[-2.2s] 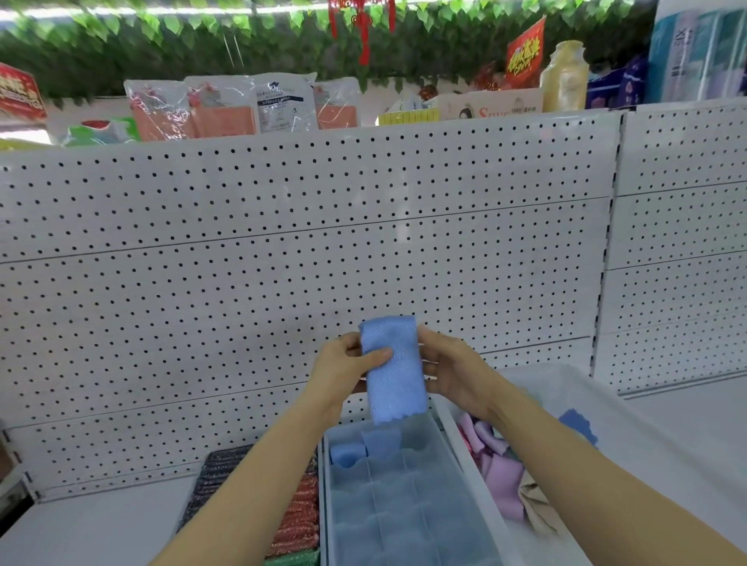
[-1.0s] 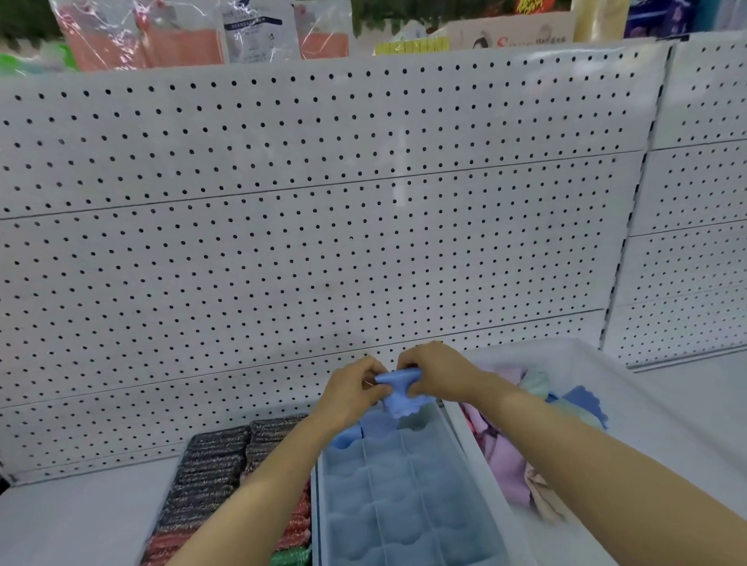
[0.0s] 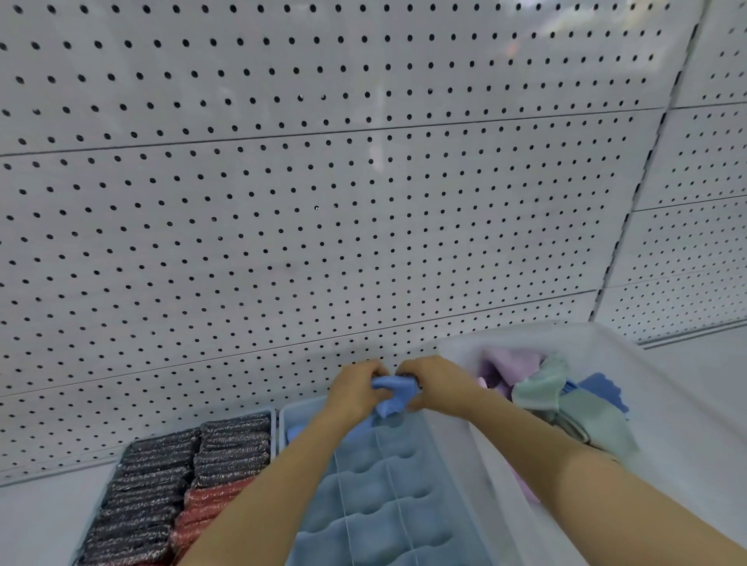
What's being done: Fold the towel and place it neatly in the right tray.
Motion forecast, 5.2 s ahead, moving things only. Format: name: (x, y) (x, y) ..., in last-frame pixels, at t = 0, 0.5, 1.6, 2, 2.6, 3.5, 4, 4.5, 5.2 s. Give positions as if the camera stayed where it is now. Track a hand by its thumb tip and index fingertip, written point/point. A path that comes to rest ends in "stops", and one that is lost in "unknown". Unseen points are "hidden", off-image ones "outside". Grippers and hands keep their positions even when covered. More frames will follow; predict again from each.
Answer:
blue towel: (394, 392) (393, 406) (393, 408) (393, 412) (408, 412) stops
blue towel: (600, 392) (600, 392) (600, 392) (600, 392) (600, 392) (613, 411) (630, 337) (538, 403) (420, 428)
left hand: (382, 390)/(385, 383) (381, 411)/(384, 399) (388, 414)/(377, 380) (379, 430)/(381, 405) (438, 364)/(443, 349) (585, 396)/(576, 388) (612, 324)/(607, 316) (523, 351)/(475, 314) (379, 347)/(404, 353)
right hand: (409, 400)/(402, 384) (398, 400)/(397, 390) (406, 404)/(398, 381) (392, 411)/(397, 390) (496, 389)/(497, 343) (649, 427)/(642, 377) (628, 373)/(671, 323) (511, 393)/(519, 344) (436, 342)/(393, 353)

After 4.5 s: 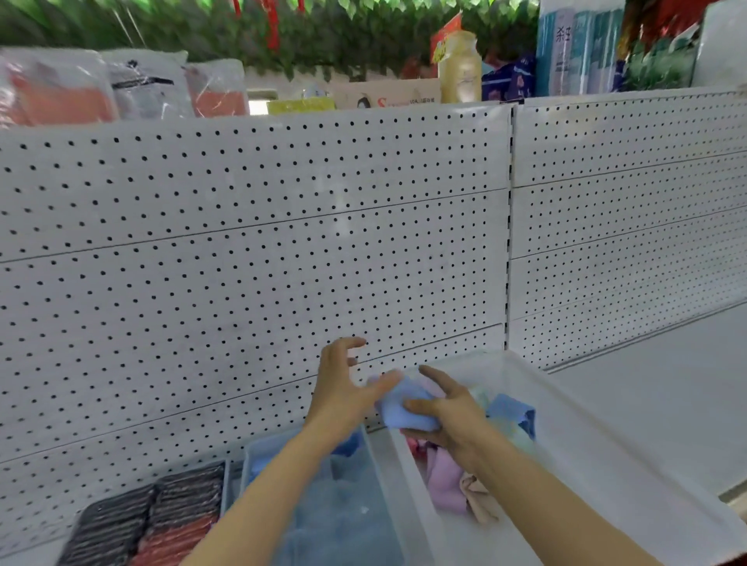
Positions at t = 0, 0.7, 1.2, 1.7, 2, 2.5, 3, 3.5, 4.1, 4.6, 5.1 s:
blue towel: (409, 405) (319, 423) (304, 430) (266, 411) (280, 444) (292, 447) (277, 444) (297, 440) (279, 438) (267, 461) (275, 442)
left hand: (402, 369)/(373, 347) (294, 377)/(313, 380) (270, 425)/(301, 389) (251, 362)/(257, 383) (267, 384)/(271, 387) (256, 385)/(272, 359) (262, 395)/(237, 406) (281, 373)/(278, 382) (282, 398)/(282, 365) (261, 386)/(271, 371) (247, 403)/(241, 365)
right hand: (403, 405)/(414, 368) (331, 367)/(308, 383) (303, 400)/(304, 405) (316, 365)/(286, 390) (285, 386)/(295, 390) (288, 387)/(293, 385) (309, 371)/(316, 374) (289, 378)/(297, 387) (299, 386)/(268, 377) (274, 420)/(269, 408) (288, 400)/(271, 384)

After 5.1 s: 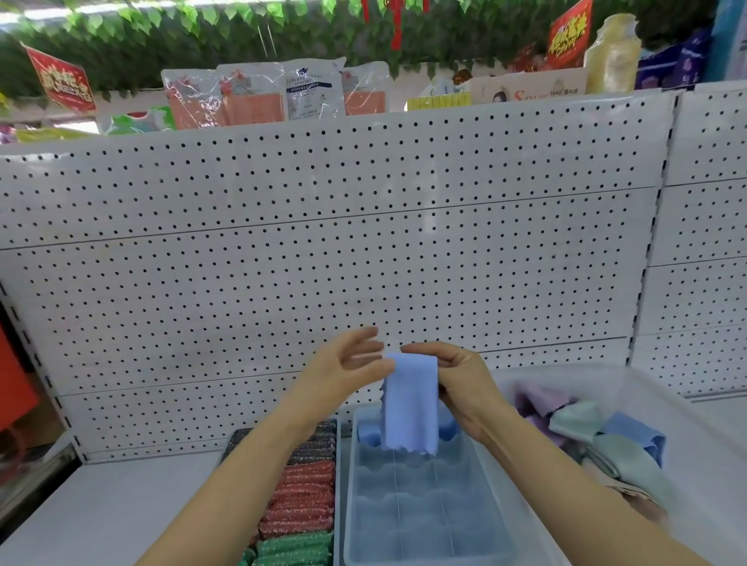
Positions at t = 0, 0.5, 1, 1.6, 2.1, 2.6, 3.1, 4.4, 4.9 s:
blue towel: (411, 403) (395, 380) (390, 410) (379, 424) (372, 448) (376, 448) (379, 458) stops
blue towel: (636, 435) (636, 435) (636, 435) (636, 435) (636, 435) (636, 435) (636, 435) (651, 398) (551, 382)
left hand: (394, 362)/(385, 331) (397, 361)/(392, 345) (364, 387)/(382, 386) (387, 437)/(378, 406) (395, 501)/(358, 448) (376, 462)/(363, 443) (386, 428)/(387, 420) (615, 382)/(620, 381) (540, 398)/(523, 392)
right hand: (417, 370)/(404, 353) (411, 353)/(402, 353) (403, 397)/(390, 383) (393, 425)/(395, 423) (385, 451)/(379, 446) (380, 457)/(371, 447) (440, 421)/(435, 413) (662, 413)/(667, 390) (570, 361)/(571, 348)

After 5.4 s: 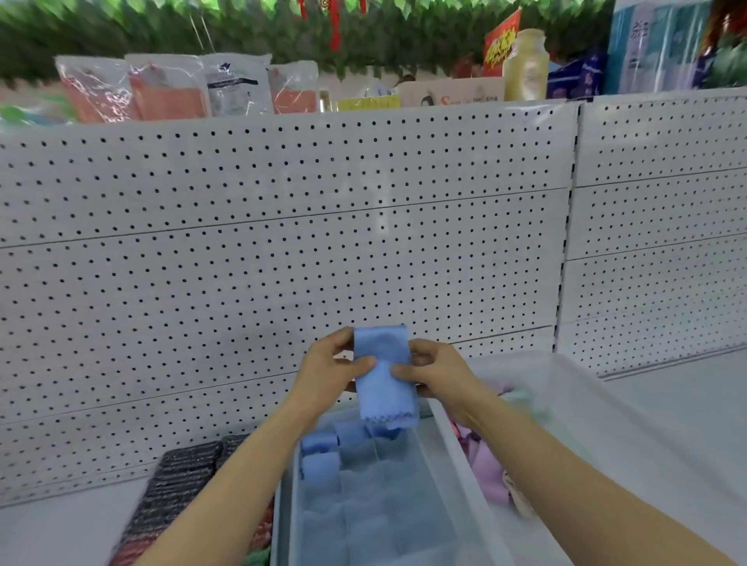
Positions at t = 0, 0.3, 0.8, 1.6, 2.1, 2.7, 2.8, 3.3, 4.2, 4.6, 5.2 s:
blue towel: (385, 376) (368, 380) (345, 389) (347, 444) (345, 452) (358, 455) stops
mint green towel: (517, 400) (517, 400) (517, 400) (517, 400) (517, 400) (517, 400) (517, 400) (519, 403) (462, 358) (413, 382) (387, 400)
left hand: (372, 359)/(377, 342) (335, 376)/(362, 368) (341, 395)/(339, 385) (328, 461)/(329, 452) (349, 461)/(343, 442) (390, 407)/(386, 397) (417, 394)/(415, 383) (506, 425)/(506, 410) (454, 327)/(460, 309) (401, 367)/(404, 330) (388, 395)/(375, 388)
right hand: (393, 370)/(392, 355) (388, 352)/(370, 359) (354, 386)/(354, 371) (370, 443)/(362, 437) (345, 452)/(350, 450) (426, 396)/(424, 382) (455, 391)/(453, 379) (547, 400)/(546, 384) (459, 361)/(461, 355) (419, 373)/(435, 335) (390, 407)/(388, 393)

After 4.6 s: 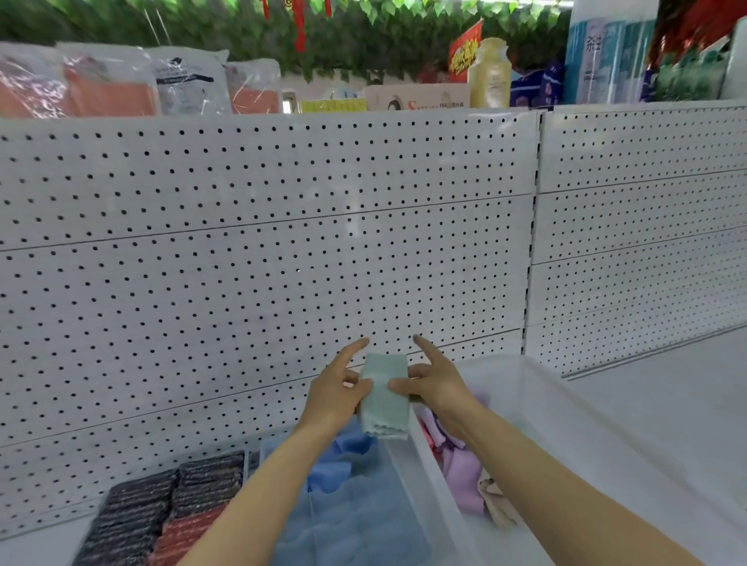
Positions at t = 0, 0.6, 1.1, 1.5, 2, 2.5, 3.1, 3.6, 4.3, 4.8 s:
mint green towel: (385, 396) (360, 415) (351, 451) (352, 457) (361, 461) (369, 457) stops
mint green towel: (525, 442) (525, 442) (525, 442) (525, 442) (525, 442) (525, 442) (549, 468) (513, 382) (462, 398) (381, 408)
beige towel: (497, 499) (497, 499) (497, 499) (497, 499) (497, 499) (497, 499) (497, 499) (509, 429) (492, 488) (492, 488)
left hand: (373, 380)/(375, 341) (360, 409)/(347, 402) (332, 469)/(337, 460) (347, 470)/(341, 456) (348, 458)/(352, 452) (373, 410)/(377, 402) (522, 458)/(525, 457) (517, 392)/(512, 386) (454, 395)/(467, 387) (371, 372)/(365, 339)
right hand: (392, 386)/(407, 345) (362, 422)/(360, 407) (369, 439)/(360, 433) (369, 449)/(359, 440) (371, 438)/(364, 435) (411, 403)/(408, 390) (569, 415)/(569, 396) (545, 420)/(544, 395) (461, 353)/(447, 371) (386, 372)/(385, 364)

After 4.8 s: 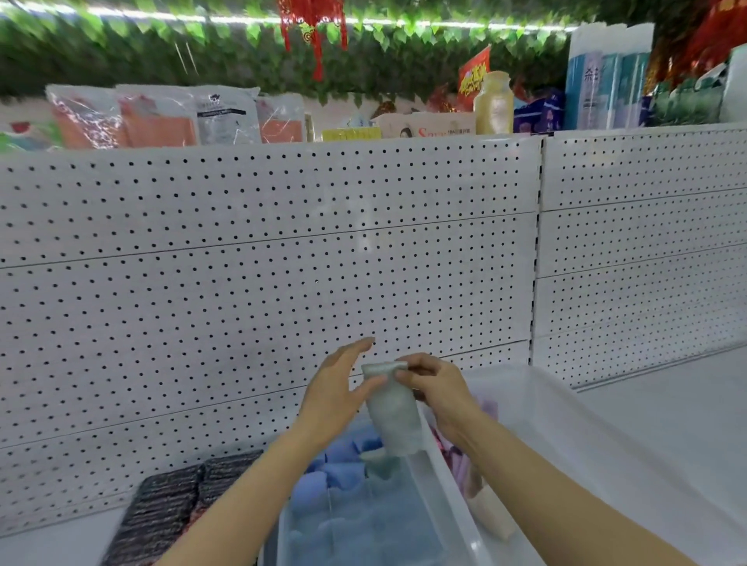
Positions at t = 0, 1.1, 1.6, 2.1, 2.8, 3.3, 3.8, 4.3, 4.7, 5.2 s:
mint green towel: (392, 407) (330, 454) (313, 491) (309, 506) stops
grey towel: (495, 438) (495, 438) (495, 438) (495, 438) (495, 438) (495, 438) (485, 427) (531, 409) (478, 392) (389, 415)
left hand: (383, 374)/(378, 344) (327, 445)/(326, 441) (307, 496)/(302, 457) (308, 513)/(302, 487) (323, 464)/(312, 458) (476, 435)/(469, 438) (511, 433)/(515, 437) (517, 407)/(531, 403) (468, 390)/(476, 379) (397, 397)/(395, 384)
right hand: (397, 375)/(396, 367) (335, 459)/(334, 439) (315, 495)/(317, 479) (312, 517)/(307, 501) (345, 463)/(348, 450) (500, 414)/(496, 397) (550, 411)/(544, 389) (544, 414)/(537, 400) (496, 378)/(499, 382) (390, 392)/(397, 386)

